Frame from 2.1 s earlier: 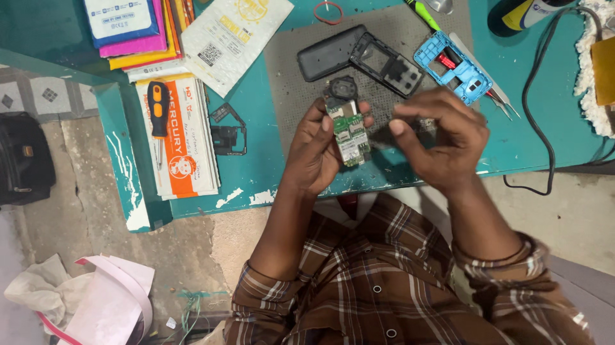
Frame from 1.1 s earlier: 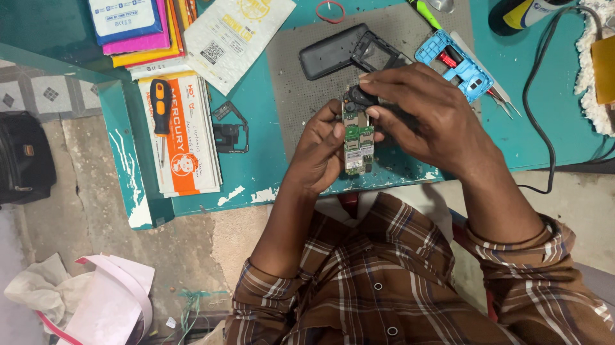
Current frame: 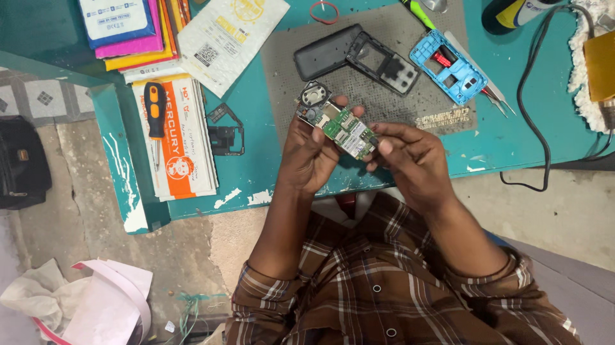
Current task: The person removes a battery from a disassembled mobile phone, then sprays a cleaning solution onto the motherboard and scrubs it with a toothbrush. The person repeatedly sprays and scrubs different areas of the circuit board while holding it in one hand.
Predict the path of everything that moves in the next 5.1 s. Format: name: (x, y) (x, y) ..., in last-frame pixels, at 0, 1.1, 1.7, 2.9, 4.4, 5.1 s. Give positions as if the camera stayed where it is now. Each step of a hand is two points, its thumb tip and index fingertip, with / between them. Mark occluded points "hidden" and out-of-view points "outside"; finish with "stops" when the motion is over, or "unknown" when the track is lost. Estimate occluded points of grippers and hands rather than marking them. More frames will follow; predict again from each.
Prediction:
left hand: (316, 132)/(326, 104) (336, 128)/(335, 95) (328, 127)/(333, 97) (322, 119)/(328, 96) stops
right hand: (387, 145)/(374, 131) (383, 143)/(379, 133) (382, 141)/(378, 133) (411, 126)/(410, 126) (406, 128)/(405, 127) (406, 126)/(406, 125)

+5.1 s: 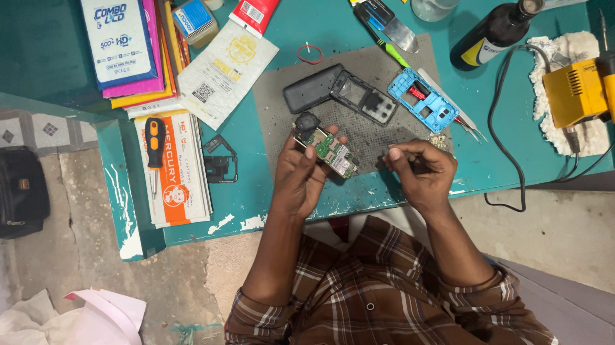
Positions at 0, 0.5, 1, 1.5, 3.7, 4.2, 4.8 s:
green phone circuit board: (326, 148) (327, 147) (325, 149) (325, 149) (328, 137) (314, 138) (314, 165)
clear spray bottle: (433, 8) (433, 8) (433, 8) (433, 8) hidden hidden (431, 160)
left hand: (311, 146)/(316, 122) (313, 146)/(316, 121) (309, 149)/(314, 123) (311, 147)/(315, 123) (315, 138)/(313, 113) (296, 143)/(296, 114) (296, 183)/(295, 140)

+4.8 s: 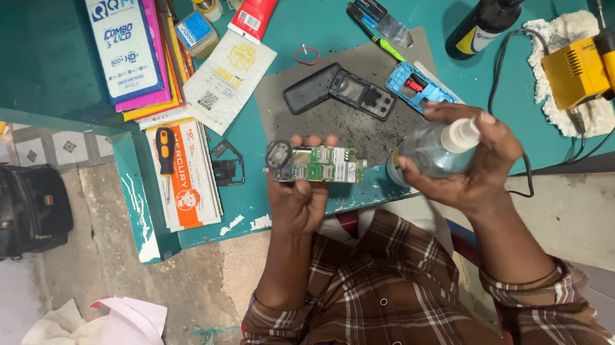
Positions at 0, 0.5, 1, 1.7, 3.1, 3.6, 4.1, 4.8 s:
green phone circuit board: (318, 163) (324, 155) (328, 153) (334, 151) (350, 149) (342, 148) (342, 148) (325, 147)
clear spray bottle: (434, 151) (406, 186) (407, 186) (412, 183) (395, 184) (401, 181) (408, 175) (524, 100)
left hand: (301, 181)/(299, 140) (316, 177)/(304, 140) (323, 175)/(309, 137) (331, 171)/(317, 134) (362, 170)/(343, 136) (345, 167)/(334, 133) (341, 168)/(331, 135) (309, 160)/(308, 130)
right hand: (401, 159)/(480, 120) (385, 206)/(391, 152) (390, 205)/(387, 151) (395, 204)/(391, 146) (385, 210)/(377, 149) (390, 203)/(386, 146) (396, 194)/(389, 134) (443, 143)/(470, 101)

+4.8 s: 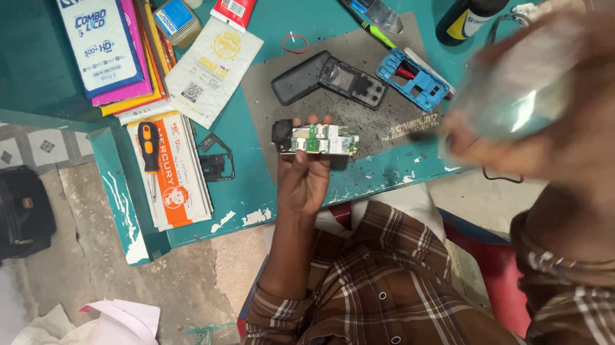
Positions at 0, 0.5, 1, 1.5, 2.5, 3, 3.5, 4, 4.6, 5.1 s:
green phone circuit board: (316, 139) (324, 142) (323, 144) (322, 142) (326, 152) (332, 159) (343, 160) (338, 153) (354, 136) (361, 146)
clear spray bottle: (514, 86) (479, 48) (448, 15) outside hidden hidden hidden hidden hidden hidden
green and black toothbrush: (376, 33) (376, 33) (376, 33) (376, 33) (396, 106) (378, 146) (395, 134) (402, 132) (416, 138) (419, 135)
blue plastic phone frame: (412, 80) (412, 80) (412, 80) (392, 83) (387, 84) stops
left hand: (300, 153)/(298, 122) (304, 153)/(307, 124) (306, 153)/(307, 125) (305, 150)/(307, 123) (301, 147)/(323, 133) (308, 157)/(328, 146) (324, 154)/(335, 131) (323, 160)/(326, 123) (334, 148)/(312, 108) (347, 157)/(342, 123)

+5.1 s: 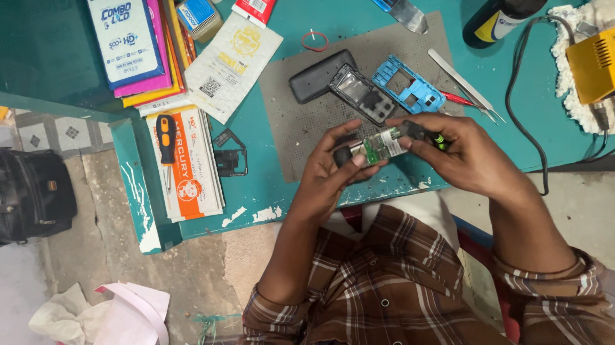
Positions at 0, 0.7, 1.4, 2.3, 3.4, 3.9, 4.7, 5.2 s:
green phone circuit board: (376, 148) (364, 138) (371, 148) (367, 142) (369, 147) (359, 138) (366, 145) (370, 147)
green and black toothbrush: (437, 140) (442, 139) (431, 165) (441, 160) (436, 145) (435, 140) (438, 139) (436, 144)
left hand: (361, 158)/(358, 123) (375, 157)/(373, 129) (376, 170)/(373, 132) (372, 156)/(377, 142) (370, 155)/(376, 135) (365, 150)/(369, 128) (372, 156)/(375, 129) (375, 158)/(380, 132)
right hand: (404, 144)/(389, 122) (416, 130)/(406, 112) (385, 166)/(395, 156) (392, 155)/(401, 148) (399, 134)/(413, 137) (399, 131)/(414, 134) (388, 136)/(408, 138) (394, 137)/(410, 143)

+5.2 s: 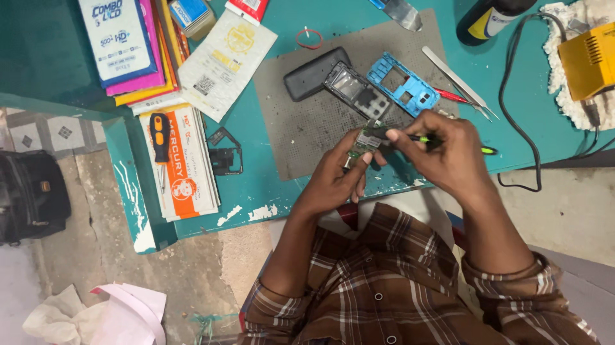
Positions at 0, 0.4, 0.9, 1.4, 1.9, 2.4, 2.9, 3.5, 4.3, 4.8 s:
green and black toothbrush: (430, 141) (440, 148) (439, 141) (432, 136) (439, 126) (450, 124) (433, 144) (442, 145) (424, 154) (413, 155)
left hand: (371, 156)/(376, 130) (373, 158)/(376, 129) (365, 154)/(366, 125) (367, 156)/(366, 125) (371, 158)/(372, 128) (375, 160)/(375, 126) (367, 157)/(368, 122) (370, 156)/(369, 121) (367, 153)/(364, 118) (371, 159)/(374, 131)
right hand: (389, 134)/(405, 140) (391, 140)/(410, 144) (404, 131)/(417, 140) (397, 122)/(409, 131) (394, 114)/(409, 122) (376, 121)/(404, 118) (393, 133)/(412, 143) (394, 129)/(410, 137) (370, 142)/(390, 146) (367, 144)/(391, 146)

